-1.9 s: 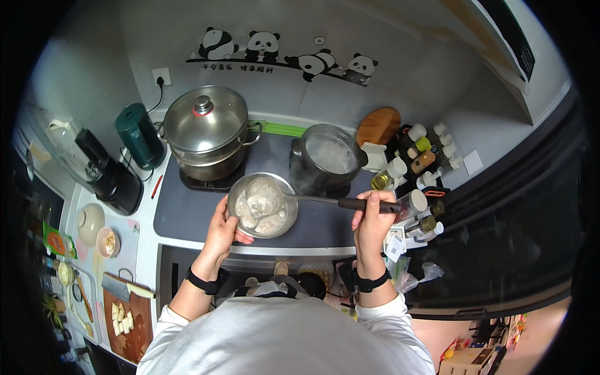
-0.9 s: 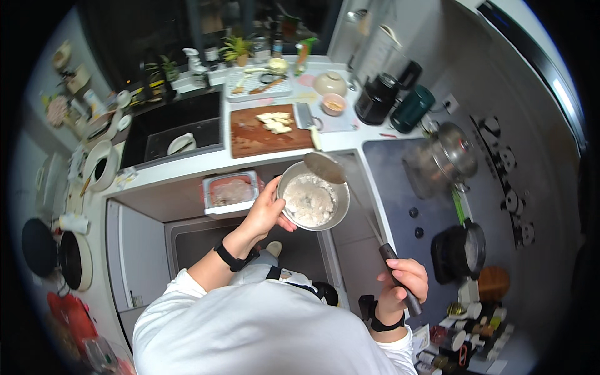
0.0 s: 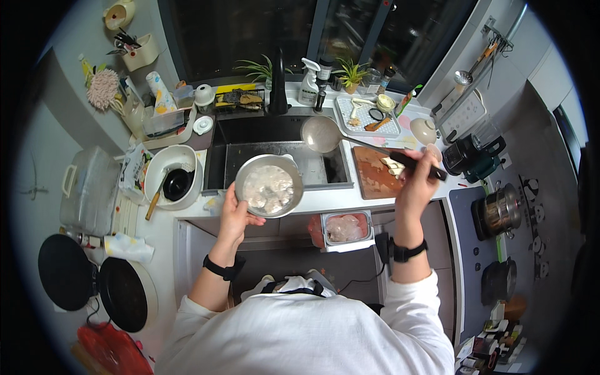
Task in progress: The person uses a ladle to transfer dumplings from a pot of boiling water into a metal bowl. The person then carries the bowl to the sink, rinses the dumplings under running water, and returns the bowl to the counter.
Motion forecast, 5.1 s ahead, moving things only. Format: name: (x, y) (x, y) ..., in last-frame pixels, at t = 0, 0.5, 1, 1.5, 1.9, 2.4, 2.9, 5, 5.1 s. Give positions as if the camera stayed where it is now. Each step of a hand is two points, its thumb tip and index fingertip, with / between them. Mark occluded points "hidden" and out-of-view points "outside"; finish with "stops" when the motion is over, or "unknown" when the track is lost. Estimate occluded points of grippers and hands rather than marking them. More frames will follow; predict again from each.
small metal bowl: (269, 186) (228, 164) (226, 153) (223, 149) (227, 145) (235, 143) (240, 142) (228, 147) (229, 147)
metal ladle with dark handle: (370, 146) (319, 117) (302, 153) (285, 150) (295, 151) (309, 159) (315, 178) (291, 171) (291, 171)
left hand: (245, 202)/(240, 181) (210, 182)/(203, 168) (207, 167)/(201, 158) (206, 162)/(200, 156) (209, 158)/(203, 152) (216, 155)/(211, 147) (220, 154)/(215, 144) (210, 160)/(205, 152) (210, 160)/(205, 152)
right hand: (428, 155)/(416, 157) (314, 87)/(320, 98) (276, 131)/(280, 132) (263, 150)/(272, 155) (296, 154)/(302, 150) (325, 172)/(316, 172) (331, 187)/(332, 183) (305, 180)/(308, 177) (304, 180)/(306, 178)

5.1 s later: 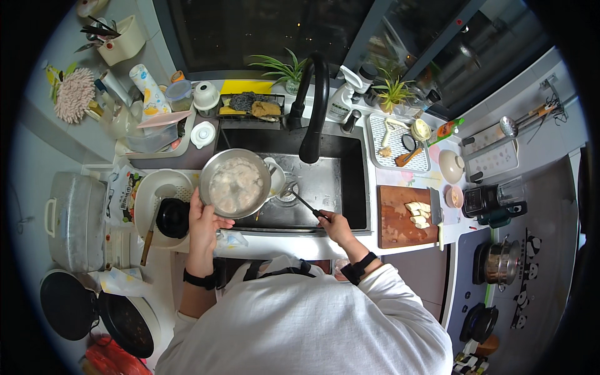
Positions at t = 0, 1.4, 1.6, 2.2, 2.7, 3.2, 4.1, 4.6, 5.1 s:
small metal bowl: (235, 183) (237, 168) (250, 167) (272, 182) (298, 198) (357, 240) (448, 314) (469, 310) (476, 305)
metal ladle with dark handle: (306, 202) (308, 183) (331, 189) (363, 224) (387, 236) (426, 303) (487, 353) (497, 358) (493, 348)
left hand: (211, 203)/(205, 185) (214, 194)/(213, 186) (225, 186)/(228, 186) (247, 192)/(242, 172) (271, 206)/(270, 184) (330, 243)/(336, 218) (445, 308)/(450, 296) (468, 303)/(472, 293) (476, 300)/(479, 290)
right hand: (319, 218)/(321, 211) (316, 210)/(318, 200) (334, 220)/(339, 208) (374, 247)/(367, 238) (402, 282)/(396, 279) (422, 354)/(408, 354) outside/(476, 370) outside/(488, 374) (489, 361)/(490, 357)

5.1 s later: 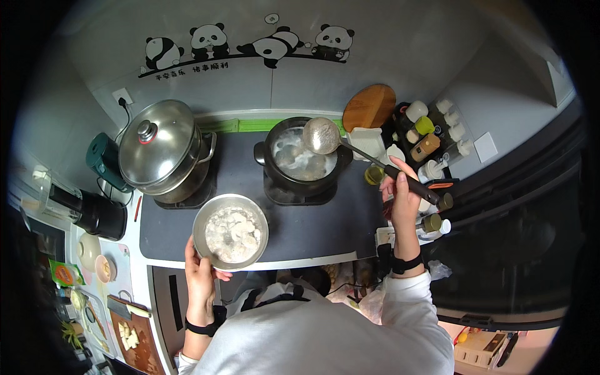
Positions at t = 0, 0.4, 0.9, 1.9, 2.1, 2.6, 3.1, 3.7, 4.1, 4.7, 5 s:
small metal bowl: (231, 232) (228, 216) (229, 209) (231, 211) (232, 212) (233, 211) (230, 214) (236, 207) (243, 201) (244, 203) (242, 207)
metal ladle with dark handle: (366, 156) (356, 153) (351, 156) (349, 165) (353, 166) (351, 167) (343, 170) (348, 167) (320, 186) (282, 251) (276, 252)
left hand: (207, 258)/(197, 235) (203, 239)/(194, 218) (203, 230)/(196, 209) (206, 232)/(199, 210) (207, 233)/(200, 211) (208, 233)/(201, 210) (205, 235)/(200, 213) (211, 227)/(205, 205) (217, 213)/(212, 196) (218, 223)/(212, 200) (214, 223)/(211, 201)
right hand: (400, 173)/(392, 159) (372, 168)/(371, 159) (364, 171)/(364, 163) (361, 179)/(362, 172) (363, 180)/(365, 173) (360, 179)/(363, 172) (353, 175)/(352, 172) (379, 170)/(367, 168) (360, 184)/(345, 183) (299, 287)/(297, 275) (298, 291)/(294, 282)

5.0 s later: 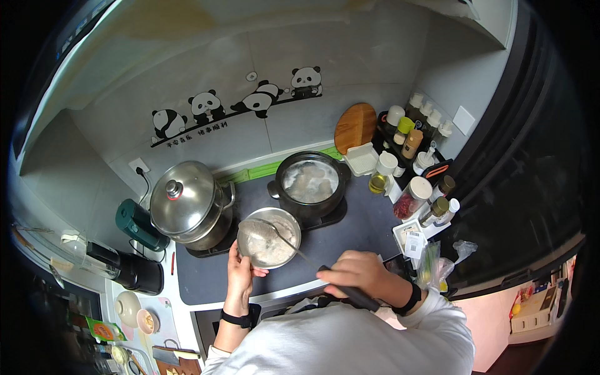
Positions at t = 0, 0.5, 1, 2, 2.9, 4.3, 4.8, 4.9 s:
small metal bowl: (269, 238) (262, 245) (259, 247) (265, 243) stops
metal ladle with dark handle: (303, 255) (344, 209) (339, 200) (326, 203) (328, 192) (333, 187) (332, 181) (331, 180)
left hand: (248, 256)/(241, 239) (239, 259)/(235, 242) (238, 263)/(233, 244) (245, 259)/(241, 238) stops
right hand: (329, 284)/(323, 275) (372, 220)/(366, 215) (360, 197)/(355, 201) (339, 200)/(342, 204) (339, 177)/(342, 192) (339, 176)/(347, 180) (337, 173)/(345, 175) (336, 172)/(344, 174)

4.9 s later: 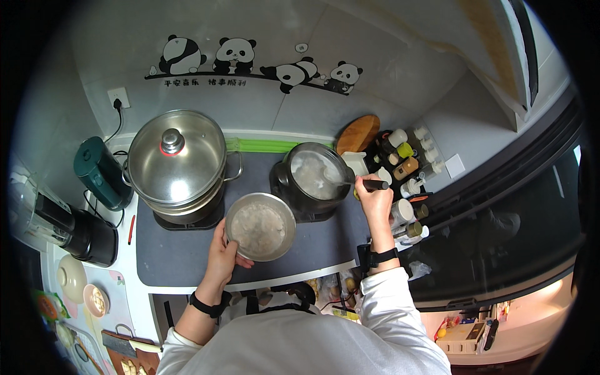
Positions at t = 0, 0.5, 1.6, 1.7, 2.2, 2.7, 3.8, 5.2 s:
small metal bowl: (260, 227) (259, 226) (256, 228) (258, 225) (277, 214) (281, 220) (270, 229) (257, 238)
metal ladle with dark handle: (350, 184) (346, 179) (335, 178) (338, 182) (369, 213) (339, 247) (354, 172) (339, 175)
left hand: (234, 244)/(229, 218) (234, 244)/(227, 218) (231, 246)/(223, 221) (232, 242)/(226, 218) (250, 226)/(246, 203) (255, 235)/(249, 211) (247, 253)/(233, 228) (237, 258)/(224, 242)
right hand: (358, 178)/(362, 182) (356, 172)/(360, 176) (345, 185)/(346, 182) (351, 190)/(351, 187) (385, 226)/(384, 219) (358, 269)/(357, 264) (365, 170)/(364, 169) (342, 177)/(341, 174)

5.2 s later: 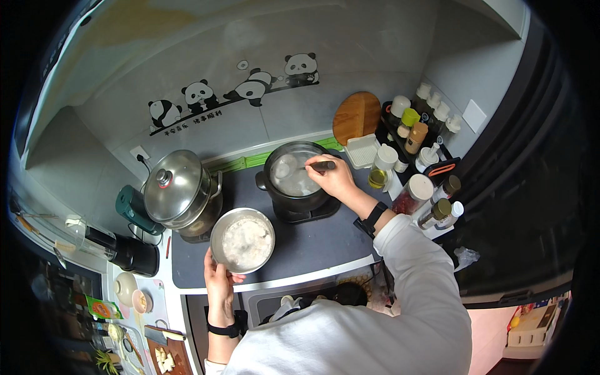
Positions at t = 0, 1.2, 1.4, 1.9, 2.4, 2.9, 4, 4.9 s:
small metal bowl: (243, 241) (257, 232) (264, 225) (267, 223) (251, 229) (246, 232) (240, 234) (238, 233)
metal ladle with dark handle: (307, 168) (338, 179) (344, 175) (304, 225) (263, 264) (305, 222) (296, 191) (316, 185)
left hand: (221, 258)/(216, 246) (234, 253)/(228, 235) (241, 244)/(234, 226) (243, 238)/(238, 220) (228, 245)/(224, 225) (224, 248)/(221, 226) (220, 246)/(221, 226) (218, 246)/(218, 226)
right hand: (309, 169)/(310, 166) (357, 179)/(352, 176) (372, 175)/(367, 171) (332, 237)/(328, 230) (300, 302)/(282, 294) (338, 246)/(338, 232) (306, 181)/(313, 190) (322, 176)/(329, 180)

